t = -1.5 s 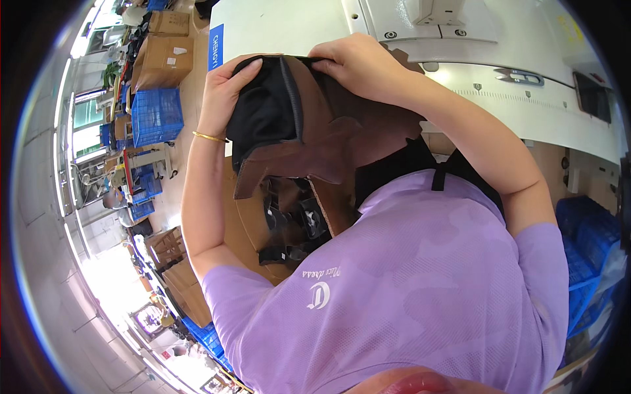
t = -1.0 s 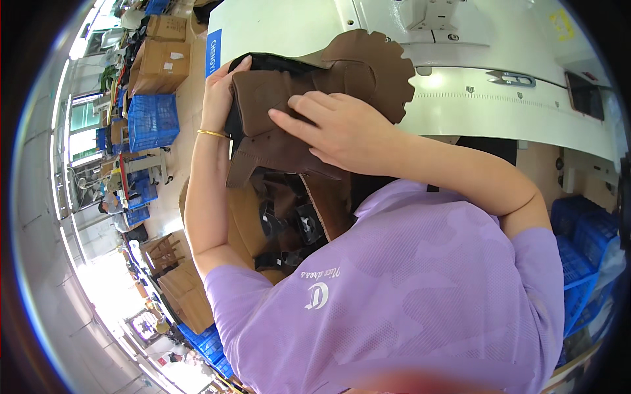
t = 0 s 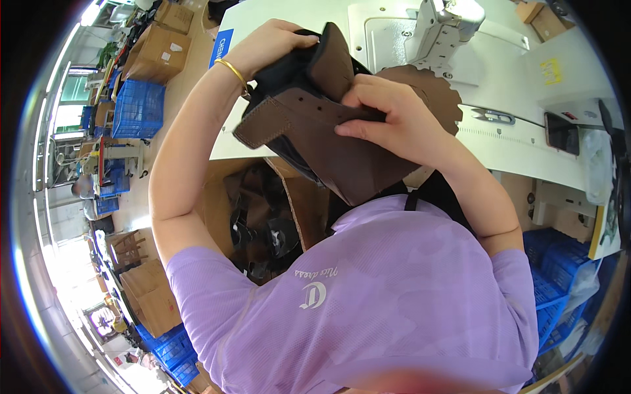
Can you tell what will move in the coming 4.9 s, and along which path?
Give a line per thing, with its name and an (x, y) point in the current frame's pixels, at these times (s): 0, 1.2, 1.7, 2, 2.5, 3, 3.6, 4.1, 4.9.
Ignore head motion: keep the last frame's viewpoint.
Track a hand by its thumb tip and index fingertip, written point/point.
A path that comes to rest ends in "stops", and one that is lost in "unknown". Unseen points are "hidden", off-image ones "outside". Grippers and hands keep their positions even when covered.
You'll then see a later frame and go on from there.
brown and black shoe upper: (330, 123) (333, 72) (369, 40) (371, 19) (371, 18) (374, 21) (375, 8) (364, 7) (359, 29)
left hand: (313, 44)/(311, 44) (323, 132)/(302, 106) (351, 74)/(353, 52) (345, 47)/(349, 24) (348, 44)/(351, 24) (350, 61)/(361, 41) (361, 28)/(371, 12) (404, 28)/(396, 14) (447, 74)/(435, 52)
right hand: (344, 129)/(355, 112) (394, 45)/(372, 59) (439, 76)/(423, 84) (443, 54)/(424, 56) (444, 55)/(424, 60) (443, 56)/(420, 59) (440, 28)/(418, 36) (449, 26)/(437, 39) (457, 26)/(440, 34)

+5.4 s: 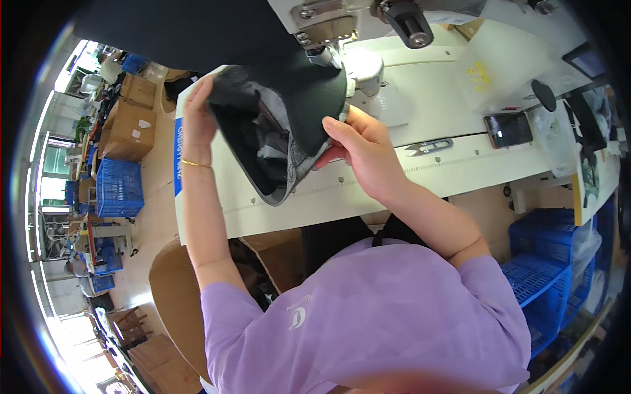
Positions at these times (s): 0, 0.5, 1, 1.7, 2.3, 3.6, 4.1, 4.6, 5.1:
brown and black shoe upper: (278, 120) (274, 124) (272, 121) (267, 110) (246, 77) hidden hidden hidden hidden
brown and black shoe upper: hidden hidden hidden hidden hidden (246, 259) (192, 284) (212, 196) (264, 139)
left hand: (207, 80)/(220, 71) (189, 91)/(189, 84) (185, 108)/(183, 102) (188, 90)/(183, 84) (184, 59)/(183, 55) (260, 257)/(258, 260) (183, 305)/(189, 302) (203, 234)/(209, 238) (271, 182)/(259, 161)
right hand: (330, 120)/(314, 120) (336, 114)/(322, 115) (353, 105)/(341, 111) (345, 110)/(336, 111) (351, 150)/(337, 134) (273, 219)/(271, 219) (256, 243)/(250, 239) (245, 183)/(243, 171) (335, 157)/(322, 148)

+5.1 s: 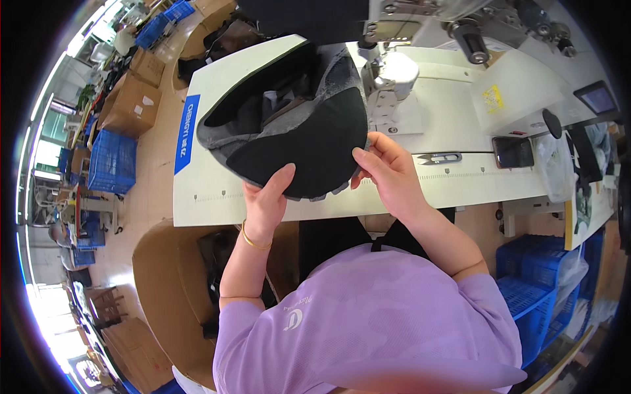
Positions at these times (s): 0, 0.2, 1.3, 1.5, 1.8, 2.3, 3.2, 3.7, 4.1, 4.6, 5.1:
brown and black shoe upper: (291, 123) (307, 102) (315, 93) (313, 88) (307, 86) (304, 88) (316, 92) (299, 105) (299, 109) (307, 108) (305, 103)
left hand: (290, 168)/(282, 145) (293, 140)/(293, 121) (298, 127)/(306, 104) (307, 117)/(314, 95) (321, 111)/(321, 85) (345, 99)/(338, 82) (182, 101)/(199, 91) (239, 48)/(247, 44) (226, 67)/(233, 60) (219, 83)/(231, 77) (219, 69)/(235, 67)
right hand: (358, 151)/(346, 142) (370, 130)/(359, 125) (376, 111)/(358, 115) (376, 100)/(358, 108) (380, 95)/(364, 103) (385, 91)/(372, 100) (362, 107)/(344, 104) (370, 106)/(349, 104) (375, 101)/(361, 97) (379, 109)/(368, 115) (374, 108)/(361, 106)

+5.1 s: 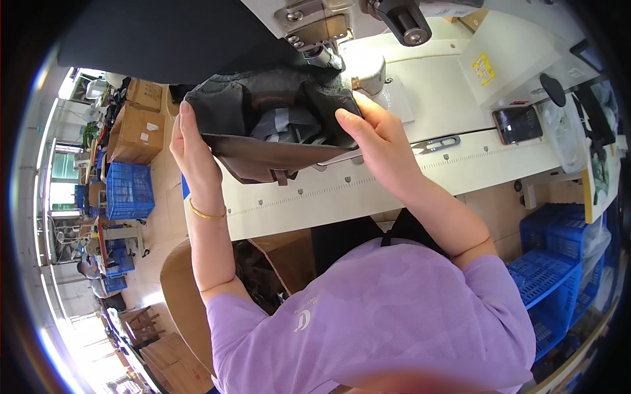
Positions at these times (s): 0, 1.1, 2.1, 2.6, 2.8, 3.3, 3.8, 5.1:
brown and black shoe upper: hidden hidden (257, 267) (192, 283) (210, 229) (267, 163) (275, 119) (270, 108)
left hand: (187, 107)/(204, 98) (118, 90)/(99, 97) (273, 268)/(267, 267) (192, 299)/(185, 299) (241, 255)/(234, 251) (279, 202)/(273, 182) (275, 151)/(261, 117) (274, 136)/(274, 110)
right hand: (342, 112)/(331, 110) (368, 177)/(358, 176) (275, 211)/(268, 214) (252, 264)/(242, 258) (228, 234)/(226, 225) (325, 173)/(320, 159) (352, 123)/(345, 132) (346, 100)/(332, 111)

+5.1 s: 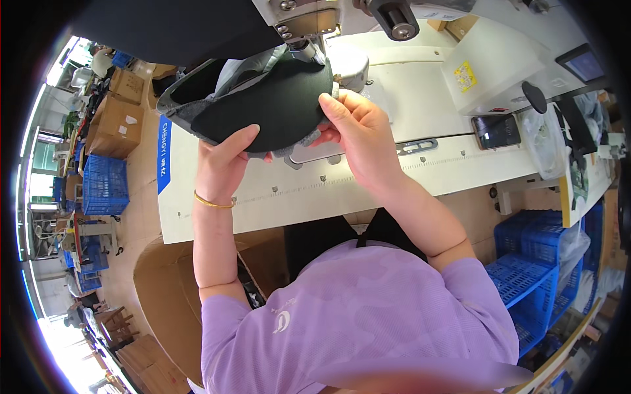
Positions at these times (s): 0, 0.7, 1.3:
brown and black shoe upper: (251, 100) (247, 98) (243, 116)
left hand: (253, 129)/(255, 104) (278, 109)/(264, 88) (313, 97)/(315, 94)
right hand: (327, 97)/(313, 107) (331, 88)/(313, 94) (336, 87)/(322, 96)

